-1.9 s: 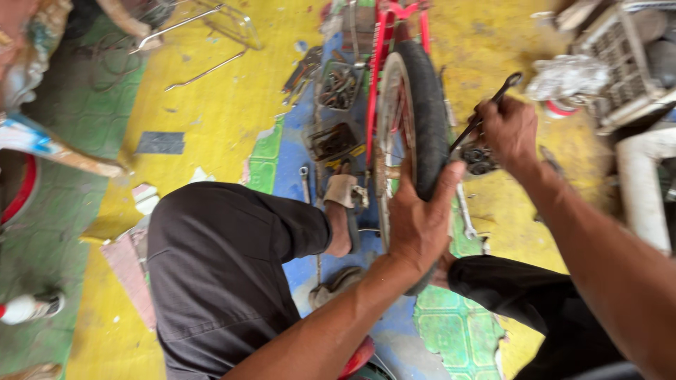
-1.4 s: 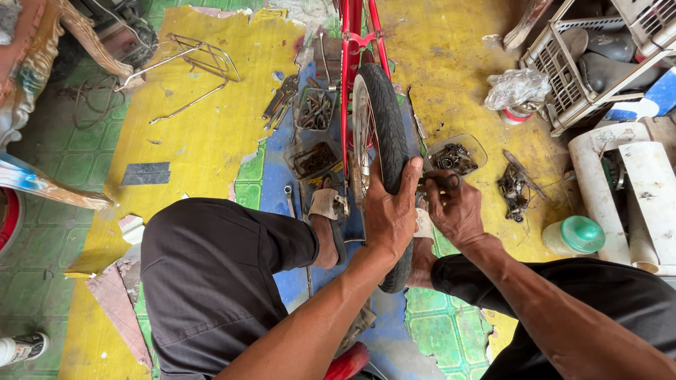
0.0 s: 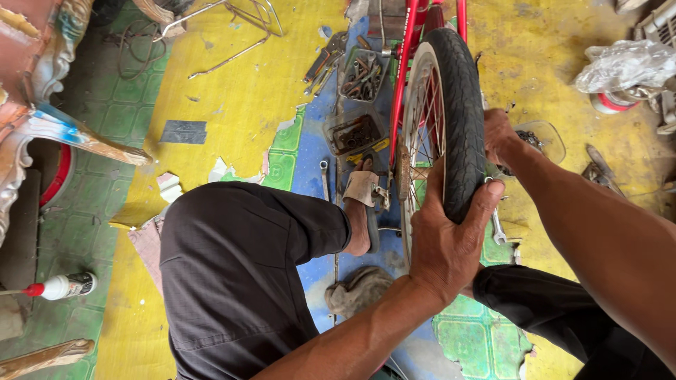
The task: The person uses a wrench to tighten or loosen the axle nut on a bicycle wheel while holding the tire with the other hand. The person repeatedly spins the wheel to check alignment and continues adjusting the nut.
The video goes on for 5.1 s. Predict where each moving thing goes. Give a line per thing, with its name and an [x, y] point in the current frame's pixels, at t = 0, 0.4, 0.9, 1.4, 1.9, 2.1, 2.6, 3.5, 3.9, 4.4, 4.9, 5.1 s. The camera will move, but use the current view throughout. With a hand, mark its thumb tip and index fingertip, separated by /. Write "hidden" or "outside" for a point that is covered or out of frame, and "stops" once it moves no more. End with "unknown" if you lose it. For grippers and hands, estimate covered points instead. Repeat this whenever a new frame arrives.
black combination wrench: hidden [502, 91] [524, 197] [513, 184] [492, 96] [500, 97] [522, 100] [507, 193] [493, 96] [513, 114] [533, 132] [542, 167]
red bicycle's wheel with black tire: [444, 153] [445, 163] [452, 189] [449, 187] [447, 167] [441, 158] [446, 169] [453, 186] [451, 167] [456, 154] [472, 177] [478, 189]
left hand: [497, 187]/[472, 161] [499, 196]/[475, 174] [510, 207]/[465, 165] [507, 211]/[465, 168] [501, 198]/[472, 166] [498, 193]/[469, 162] [500, 196]/[473, 172] [508, 215]/[473, 174] [504, 201]/[472, 171] [507, 196]/[478, 170] [518, 205]/[482, 180] [529, 213]/[491, 186]
right hand: [460, 112]/[454, 123] [497, 85]/[494, 101] [506, 188]/[505, 186] [492, 177]/[493, 180] [476, 107]/[475, 118] [457, 108]/[458, 119] [526, 79]/[518, 93] [492, 186]/[493, 186] [479, 108]/[480, 120] [464, 121]/[460, 128] [538, 121]/[529, 129] [545, 159]/[530, 165]

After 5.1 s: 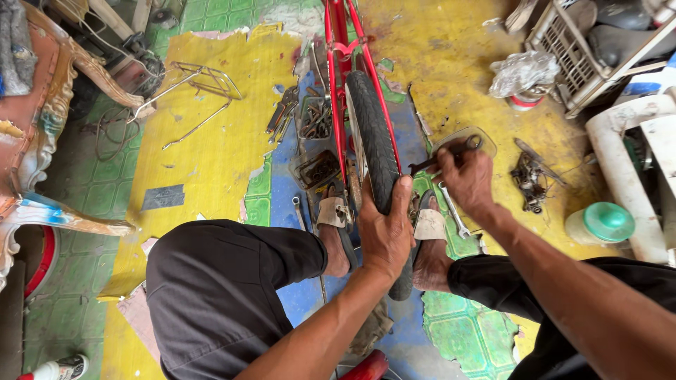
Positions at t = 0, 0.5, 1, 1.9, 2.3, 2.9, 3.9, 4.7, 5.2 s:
black combination wrench: [444, 155] [428, 179] [404, 115] [443, 141] [490, 152] [435, 178] hidden [435, 159] [421, 176]
red bicycle's wheel with black tire: [379, 174] [370, 180] [359, 164] [361, 174] [365, 203] [372, 186] [362, 148] [374, 174] [372, 176]
left hand: [407, 180]/[395, 172] [401, 188]/[387, 170] [392, 181]/[376, 165] [394, 184]/[375, 168] [396, 201]/[376, 171] [400, 188]/[384, 169] [394, 170]/[383, 161] [390, 112]/[379, 141] [391, 115]/[379, 138]
right hand: [442, 148]/[437, 156] [419, 176]/[419, 175] [394, 124]/[398, 132] [444, 132]/[441, 138] [498, 144]/[490, 141] [423, 173]/[425, 172] [386, 131]/[388, 132] [431, 155]/[427, 159] [413, 174]/[411, 175]

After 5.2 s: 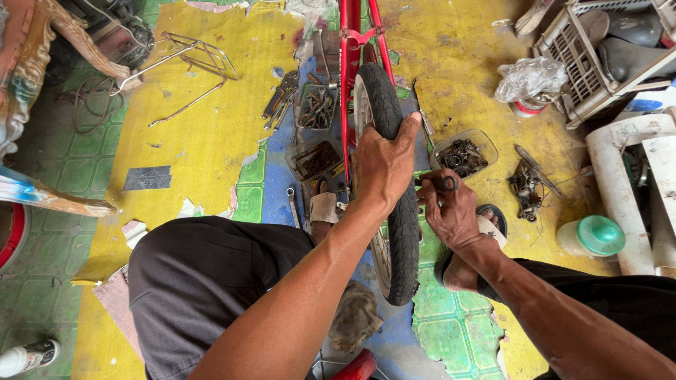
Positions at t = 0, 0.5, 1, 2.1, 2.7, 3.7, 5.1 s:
black combination wrench: [435, 183] [418, 109] [411, 112] [447, 167] [422, 150] [458, 186] [408, 120]
red bicycle's wheel with black tire: [388, 182] [385, 173] [389, 165] [389, 205] [395, 206] [404, 206] [393, 166]
left hand: [417, 119]/[397, 140] [414, 123]/[399, 141] [422, 154]/[405, 169] [419, 154]/[398, 145] [418, 156]/[412, 171] [425, 163]/[414, 175] [419, 159]/[414, 169]
right hand: [427, 180]/[424, 181] [408, 125]/[411, 132] [399, 121]/[400, 131] [425, 135]/[421, 148] [401, 132]/[399, 142] [461, 182]/[459, 179] [404, 127]/[403, 136]

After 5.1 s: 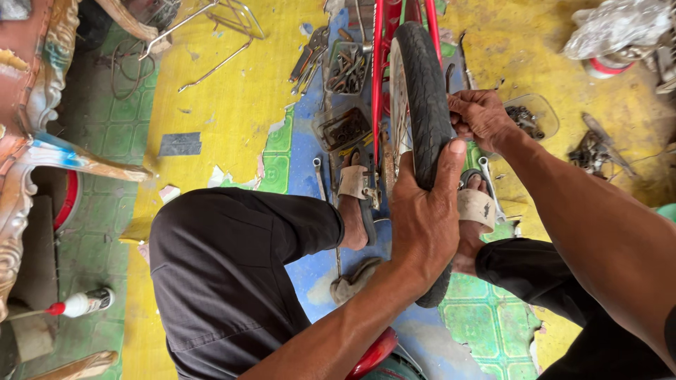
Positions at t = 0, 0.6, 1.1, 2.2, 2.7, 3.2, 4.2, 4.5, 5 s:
black combination wrench: [449, 87] [482, 106] [576, 135] [557, 160] [581, 158] [512, 172] [478, 137] [490, 141] [561, 118]
red bicycle's wheel with black tire: [423, 153] [428, 156] [419, 194] [439, 189] [495, 192] [450, 201] [380, 189] [380, 191] [351, 195]
left hand: [456, 149]/[450, 155] [463, 139]/[450, 151] [460, 148]/[436, 146] [462, 102]/[450, 143] [504, 143]/[480, 162] [485, 137]/[466, 157] [446, 215]/[409, 186] [449, 215]/[413, 189] [416, 235]/[403, 211]
right hand: [443, 96]/[442, 107] [476, 78]/[470, 98] [575, 119]/[565, 120] [557, 153]/[549, 159] [585, 153]/[575, 155] [510, 173]/[505, 164] [458, 152]/[462, 151] [478, 143]/[478, 143] [588, 117]/[585, 122]

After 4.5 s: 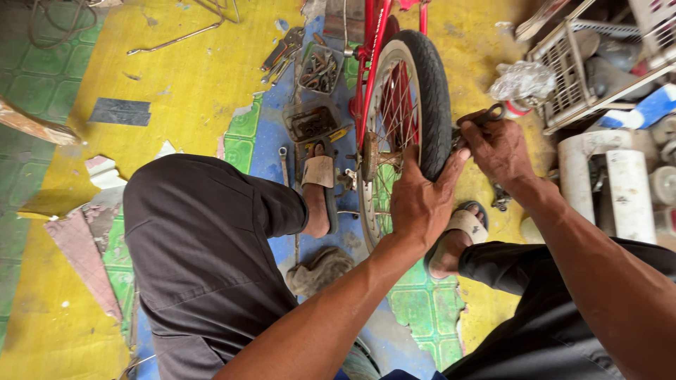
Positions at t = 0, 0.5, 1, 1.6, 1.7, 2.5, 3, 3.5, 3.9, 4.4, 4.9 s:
black combination wrench: [475, 125] [528, 110] [499, 75] [491, 142] [493, 148] [478, 150] [494, 146] [474, 161] [474, 169] [469, 174] [462, 169]
red bicycle's wheel with black tire: [404, 146] [372, 151] [364, 145] [413, 148] [420, 148] [435, 142] [436, 140] [433, 142] [435, 147] [434, 148] [431, 141]
left hand: [467, 160]/[425, 149] [441, 174]/[412, 169] [432, 175]/[406, 173] [466, 176]/[434, 165] [471, 174]/[440, 163] [483, 168]/[455, 170] [481, 176]/[456, 175] [486, 178]/[452, 173] [485, 176]/[456, 173] [484, 180]/[455, 177] [479, 178]/[457, 175]
right hand: [468, 124]/[464, 127] [547, 108]/[542, 114] [536, 105]/[534, 101] [495, 138]/[487, 139] [494, 143]/[487, 144] [481, 147]/[474, 146] [495, 143]/[489, 145] [477, 157]/[472, 155] [474, 165]/[470, 164] [456, 174]/[456, 165] [453, 172]/[456, 166]

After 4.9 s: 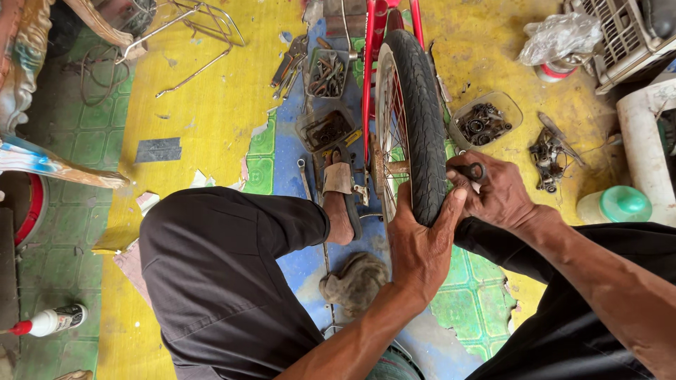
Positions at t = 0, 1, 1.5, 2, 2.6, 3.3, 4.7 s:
black combination wrench: [463, 171] [467, 113] [457, 79] [442, 72] outside [324, 53] hidden
red bicycle's wheel with black tire: [410, 153] [409, 153] [406, 148] [407, 146] [395, 168] [376, 187] [387, 166]
left hand: [461, 193]/[444, 188] [459, 196]/[442, 189] [456, 193]/[437, 186] [458, 193]/[441, 187] [408, 178]/[375, 171] [278, 101]/[294, 106] [328, 101]/[329, 122]
right hand: [453, 176]/[455, 168] [465, 68]/[462, 114] [443, 50]/[440, 87] [422, 47]/[433, 83] outside outside/[330, 28] [383, 81]/[413, 61]

